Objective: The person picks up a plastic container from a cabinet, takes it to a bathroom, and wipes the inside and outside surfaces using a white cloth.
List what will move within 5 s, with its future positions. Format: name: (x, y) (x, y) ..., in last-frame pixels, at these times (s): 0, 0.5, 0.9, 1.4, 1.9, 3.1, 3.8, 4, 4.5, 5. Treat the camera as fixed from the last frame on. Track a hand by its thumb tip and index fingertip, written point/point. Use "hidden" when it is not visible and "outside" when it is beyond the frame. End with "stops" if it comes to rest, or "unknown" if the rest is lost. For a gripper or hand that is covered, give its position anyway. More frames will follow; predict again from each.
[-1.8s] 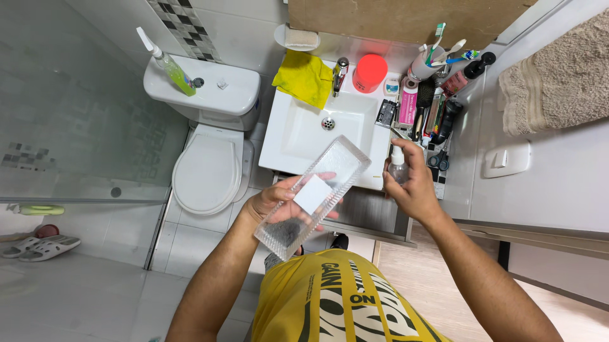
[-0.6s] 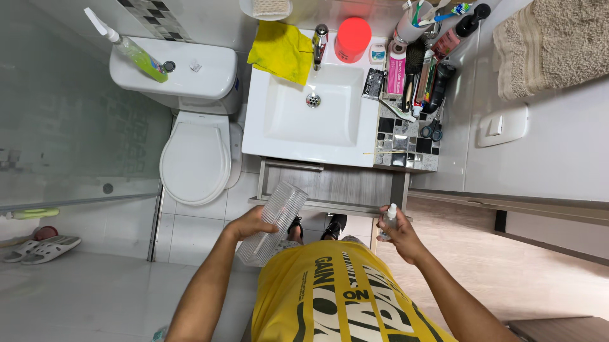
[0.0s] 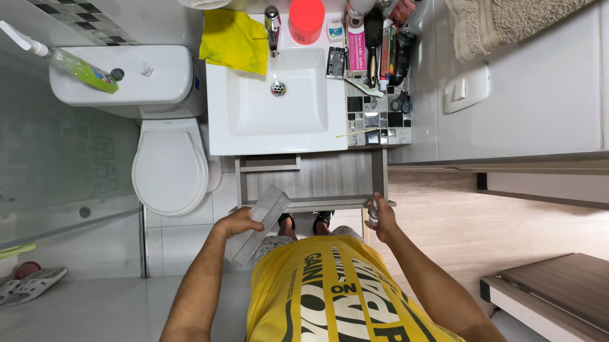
clear ribbed plastic container: (258, 225) (255, 240) (254, 246) (238, 236) (209, 216) (202, 263) (187, 269) (187, 267) (246, 228) (261, 203)
small clear spray bottle: (373, 211) (371, 219) (367, 215) (376, 214) (389, 220) (348, 213) (352, 200) (364, 204) (397, 214) (400, 238)
gray wooden drawer: (314, 181) (318, 192) (316, 194) (311, 193) (310, 198) (316, 203) (313, 204) (313, 203) (319, 196) (319, 196)
left hand: (261, 230)/(263, 222) (260, 245)/(264, 236) (260, 252)/(262, 240) (240, 244)/(247, 220) (201, 223)/(227, 190) (195, 278)/(212, 225) (179, 286)/(196, 230) (179, 284)/(197, 228) (221, 236)/(250, 196) (249, 213)/(255, 182)
right hand: (376, 194)/(372, 205) (374, 200)/(370, 210) (367, 198)/(365, 208) (382, 199)/(377, 205) (393, 205)/(388, 212) (338, 216)/(345, 214) (344, 202)/(343, 203) (371, 188)/(372, 195) (399, 201)/(395, 209) (402, 226)/(398, 231)

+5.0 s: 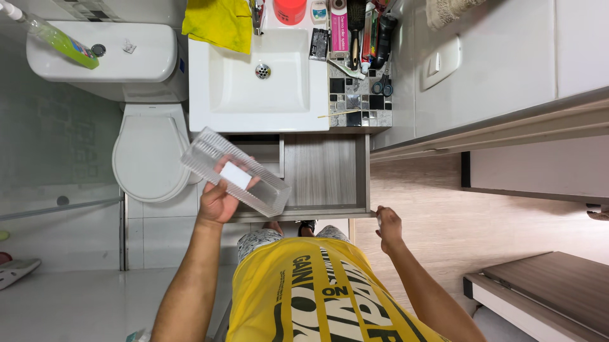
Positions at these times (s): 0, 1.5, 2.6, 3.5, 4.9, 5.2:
clear ribbed plastic container: (236, 173) (212, 184) (265, 177) (333, 93) (340, 100) (340, 100)
small clear spray bottle: (380, 220) (358, 87) stops
left hand: (223, 180)/(231, 153) (190, 196)/(191, 164) (256, 191)/(245, 156) (236, 195)/(230, 182) (176, 126)/(181, 125) (192, 112)/(199, 118)
right hand: (381, 208)/(377, 214) (342, 88)/(350, 73) (292, 207)/(288, 158) (344, 126)/(364, 97) (175, 155)/(180, 133) (198, 134)/(210, 122)

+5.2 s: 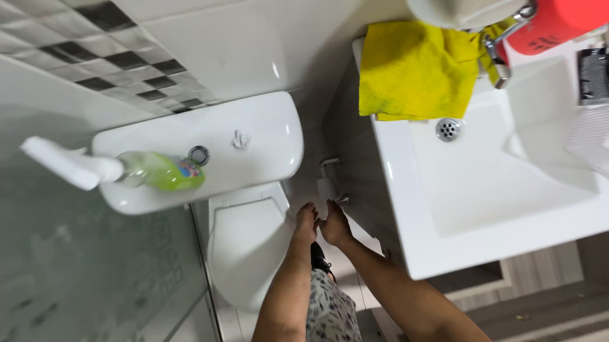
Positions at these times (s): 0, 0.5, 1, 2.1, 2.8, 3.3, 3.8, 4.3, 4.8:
gray wooden drawer: (519, 290) (519, 290) (519, 290) (519, 290) (519, 290) (519, 290) (578, 271) hidden hidden
piece of white toilet paper: hidden hidden (309, 204) (311, 206) (373, 330) (452, 336) outside outside outside
toilet paper roll: (326, 188) (320, 184) (325, 184) (326, 193) (346, 197) hidden hidden hidden hidden
left hand: (312, 195)/(316, 197) (310, 186)/(304, 180) (292, 195)/(295, 195) (309, 206)/(304, 202) (378, 323)/(373, 330) (456, 341)/(441, 336) outside/(557, 341) outside outside
right hand: (321, 220)/(329, 198) (332, 211)/(337, 186) (334, 205)/(336, 182) (333, 216)/(336, 188) outside (522, 340)/(513, 337) (545, 292)/(525, 300) outside unknown

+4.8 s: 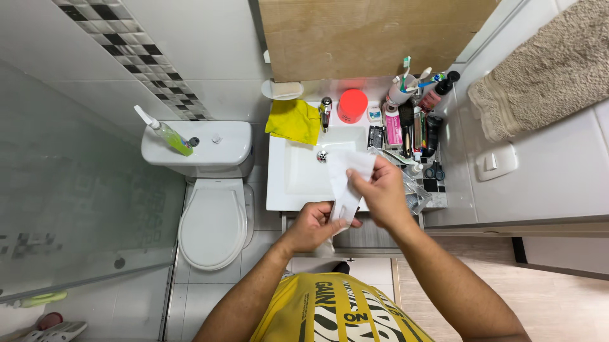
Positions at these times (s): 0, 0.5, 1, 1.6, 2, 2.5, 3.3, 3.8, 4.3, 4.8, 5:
clear ribbed plastic container: (411, 190) (411, 190) (411, 190) (411, 190) (411, 190) (411, 190) (411, 190) (411, 190) (411, 190) (411, 190) (393, 182)
piece of white toilet paper: (347, 185) (339, 166) (321, 196) (326, 208) (339, 209) (336, 213) (343, 210) (340, 208) (367, 219) (418, 228) (432, 233)
left hand: (349, 224)/(355, 216) (315, 179)/(329, 179) (298, 172)/(318, 173) (304, 180)/(332, 189) (332, 201)/(342, 208) (331, 203)/(339, 198) (338, 199)/(342, 191) (339, 203)/(345, 192) (352, 207)/(362, 209) (379, 209)/(369, 197) (374, 185)/(366, 149)
right hand: (349, 173)/(348, 165) (347, 144)/(351, 128) (344, 204)/(318, 194) (342, 201)/(342, 196) (349, 189)/(355, 162) (345, 214)/(354, 172) (351, 205)/(359, 176) (357, 229)/(353, 219) (380, 226)/(378, 215) (427, 230)/(421, 222) (440, 235)/(434, 226)

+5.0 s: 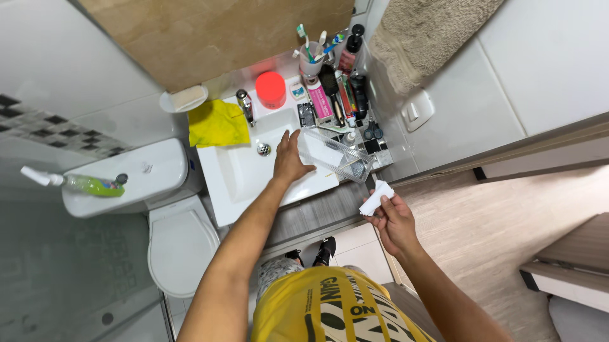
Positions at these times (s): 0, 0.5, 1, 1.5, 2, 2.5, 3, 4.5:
clear ribbed plastic container: (335, 155) (321, 158) (309, 179) (305, 213) (278, 258) (283, 258) (281, 249) (269, 222)
piece of white toilet paper: (377, 198) (391, 222) (387, 178) (366, 150) (334, 172) hidden hidden hidden
left hand: (315, 165)/(295, 132) (298, 166)/(303, 134) (284, 200)/(274, 161) (302, 246)/(264, 182) (309, 229)/(282, 194) (315, 227)/(294, 196) (312, 224)/(291, 191) (265, 179)/(282, 159)
right hand: (384, 198)/(378, 190) (390, 225)/(400, 217) (382, 180)/(381, 170) (355, 156)/(352, 143) (352, 167)/(347, 161) (327, 178)/(322, 177) (315, 192)/(306, 188) (331, 189)/(316, 184)

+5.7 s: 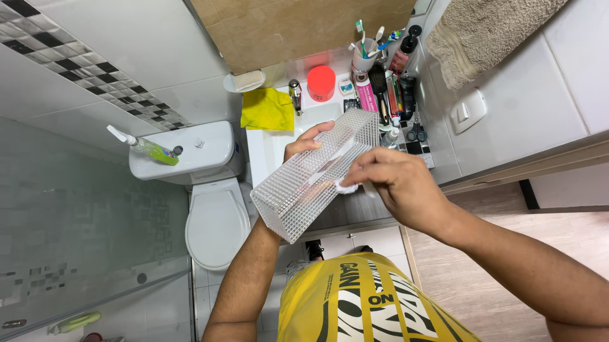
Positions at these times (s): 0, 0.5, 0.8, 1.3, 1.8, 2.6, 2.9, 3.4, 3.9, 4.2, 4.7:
clear ribbed plastic container: (316, 175) (319, 167) (307, 148) (289, 153) (299, 169) (321, 170) (319, 164) (305, 152) (311, 157) (319, 158) (314, 149)
piece of white toilet paper: (346, 186) (300, 204) hidden hidden hidden hidden (300, 117) (294, 187) (302, 215) (305, 102) hidden
left hand: (335, 178)/(317, 145) (317, 148)/(316, 135) (321, 150)/(299, 129) (281, 139)/(267, 110) (275, 164)/(296, 132) (285, 154)/(323, 142) (284, 147)/(322, 135) (266, 136)/(314, 114) (272, 142)/(314, 118) (282, 145)/(321, 125) (283, 138)/(320, 123)
right hand: (363, 183)/(343, 183) (316, 210)/(307, 204) (313, 228)/(303, 217) (331, 232)/(320, 223) (342, 237)/(336, 232) (309, 131)/(303, 109) (307, 138)/(302, 125) (307, 208)/(305, 204) (317, 211)/(307, 211) (315, 117)/(305, 105) (315, 152)/(317, 145)

